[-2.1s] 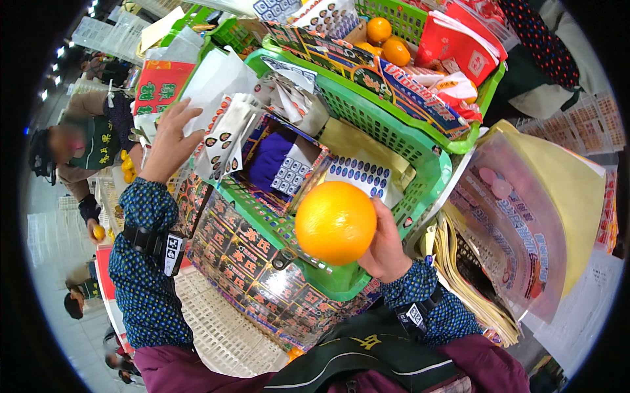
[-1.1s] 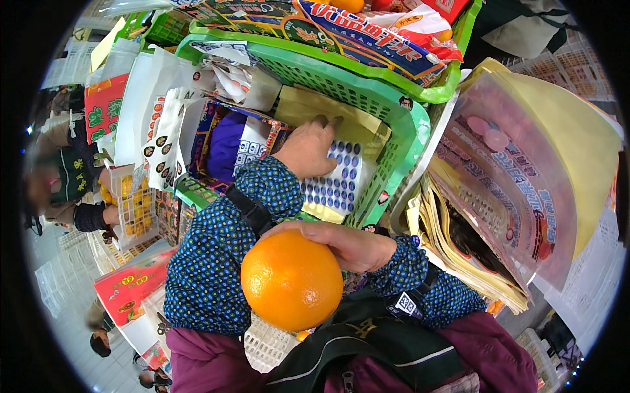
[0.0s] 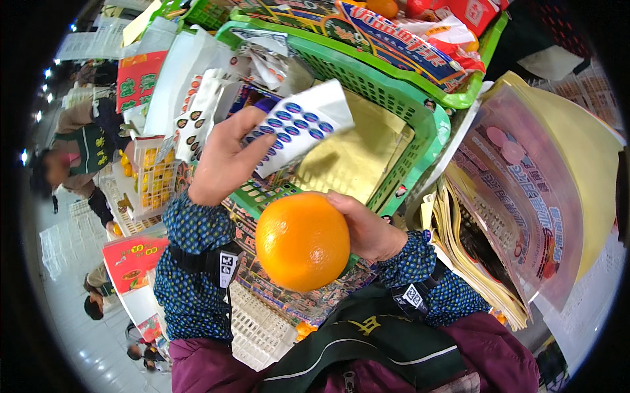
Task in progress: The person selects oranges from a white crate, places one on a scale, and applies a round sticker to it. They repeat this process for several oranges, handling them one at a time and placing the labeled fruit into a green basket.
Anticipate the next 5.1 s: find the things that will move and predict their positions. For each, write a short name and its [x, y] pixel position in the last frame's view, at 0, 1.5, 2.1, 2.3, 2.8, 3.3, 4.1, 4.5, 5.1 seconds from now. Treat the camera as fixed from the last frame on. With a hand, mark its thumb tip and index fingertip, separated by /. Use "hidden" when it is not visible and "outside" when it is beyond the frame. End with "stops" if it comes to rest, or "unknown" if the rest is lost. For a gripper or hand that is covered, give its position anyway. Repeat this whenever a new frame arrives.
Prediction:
large orange: [302, 242] [331, 144] stops
sheet of blue oval stickers: [298, 126] [204, 335] [217, 369] [227, 374] [244, 370] [249, 330] [247, 321] [242, 323] [241, 323]
blank white backing paper: hidden [231, 290] [230, 336] [238, 341] [241, 339] [326, 362] [318, 362] [301, 377] [345, 357]
left hand: [272, 137]/[270, 132] [253, 314]/[242, 312] [266, 356]/[247, 348] [268, 363]/[255, 354] [251, 353]/[242, 344] [315, 362]/[322, 353] [329, 379]/[330, 364] [302, 379]/[298, 378] [348, 365]/[346, 364]
right hand: [321, 193]/[285, 199] [260, 287]/[242, 275] [258, 356]/[240, 330] [270, 358]/[250, 334] [269, 336]/[259, 320] [286, 298]/[278, 283] [264, 291]/[262, 277] [248, 296]/[248, 284] [241, 306]/[239, 292]

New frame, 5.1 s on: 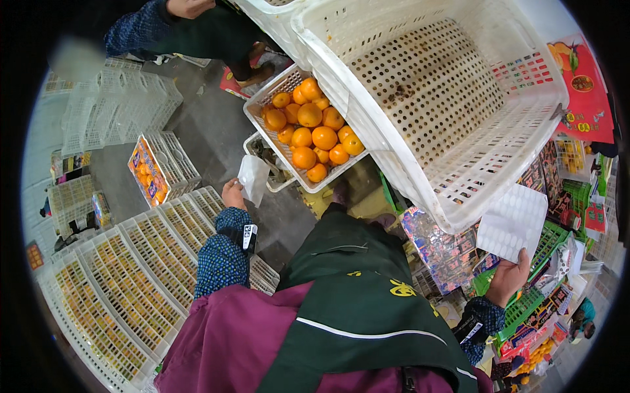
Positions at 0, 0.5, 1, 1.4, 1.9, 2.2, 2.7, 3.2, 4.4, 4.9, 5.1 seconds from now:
large orange: [516, 295] [516, 295] [516, 295] [516, 295] [516, 295] [516, 295] [516, 295] [516, 295] [503, 280] [523, 303] [532, 311]
sheet of blue oval stickers: [513, 222] [513, 230] [513, 237] [519, 259] [524, 278] [526, 289] [530, 293] [523, 299] [510, 304] stops
left hand: [240, 185]/[238, 178] [249, 168]/[247, 163] [329, 120]/[351, 106] [513, 280]/[514, 258] [524, 274]/[529, 265] [526, 285]/[528, 280] [532, 288]/[532, 283] [532, 278]/[532, 279] [518, 298]/[513, 299] stops
right hand: [525, 250]/[524, 237] [523, 258]/[522, 245] [521, 270]/[523, 254] [505, 285]/[522, 270] [523, 310]/[536, 297] [525, 306]/[525, 294] [527, 306]/[527, 298] [524, 310]/[529, 304] [511, 278]/[508, 281] [530, 310]/[528, 298] [534, 324]/[538, 307]

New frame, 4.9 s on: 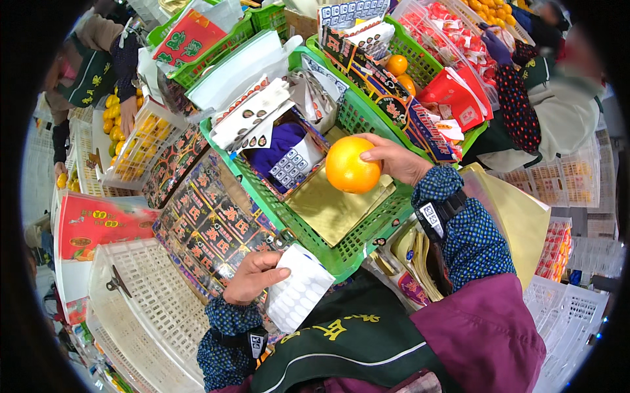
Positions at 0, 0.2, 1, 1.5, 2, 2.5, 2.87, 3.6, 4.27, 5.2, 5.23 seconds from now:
large orange: [353, 165] [363, 140] [401, 107] [363, 142] [335, 212] stops
sheet of blue oval stickers: [298, 288] [301, 287] [300, 284] [295, 279] [287, 256] [305, 234] [307, 232] [312, 212] [306, 247] [328, 134] [333, 124]
left hand: [287, 273]/[297, 265] [289, 272]/[302, 263] [291, 270]/[301, 264] [286, 264]/[292, 262] [277, 238]/[285, 243] [298, 236]/[300, 239] [286, 231]/[293, 237] [287, 225]/[291, 224] [300, 216]/[293, 231] [258, 162]/[263, 157] [252, 156]/[255, 148]
right hand: [361, 152]/[349, 143] [396, 119]/[358, 117] [426, 103]/[381, 91] [392, 122]/[366, 118] [351, 171]/[344, 153] [304, 199]/[307, 198] [311, 189]/[312, 187] [317, 175]/[311, 171] [302, 200]/[292, 195] [333, 139]/[328, 118] [338, 128]/[333, 106]

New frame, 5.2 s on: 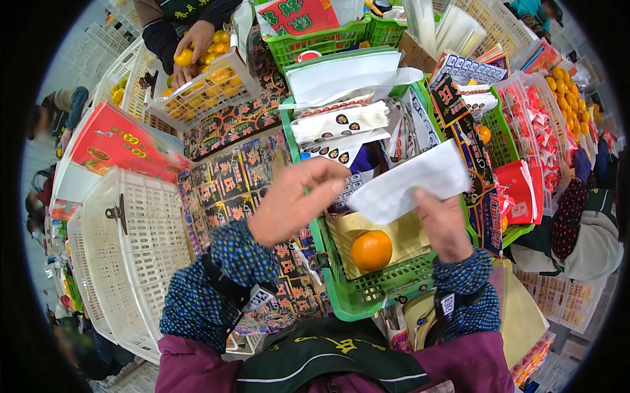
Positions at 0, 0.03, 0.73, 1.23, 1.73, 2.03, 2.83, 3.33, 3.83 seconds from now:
sheet of blue oval stickers: [409, 183] [420, 176] [409, 82] [383, 77] [371, 84] [361, 90] [330, 90] hidden hidden
bundle of white sheets with black stickers: [341, 127] [341, 127] [352, 124] [352, 129] [354, 133] [355, 134] [347, 131] [340, 130] [340, 130]
left hand: [340, 183]/[342, 177] [336, 173]/[339, 164] [334, 124]/[324, 93] [339, 133]/[330, 113] [341, 141]/[332, 116] [342, 142]/[331, 119] [333, 135]/[324, 111] [305, 142]/[303, 113] [248, 224]/[246, 199]
right hand: [414, 191]/[415, 167] [423, 183]/[426, 159] [409, 83]/[402, 75] [379, 78]/[372, 72] [371, 86]/[361, 79] [360, 88]/[348, 83] [351, 92]/[344, 82] [352, 96]/[351, 93] [383, 90]/[382, 78]

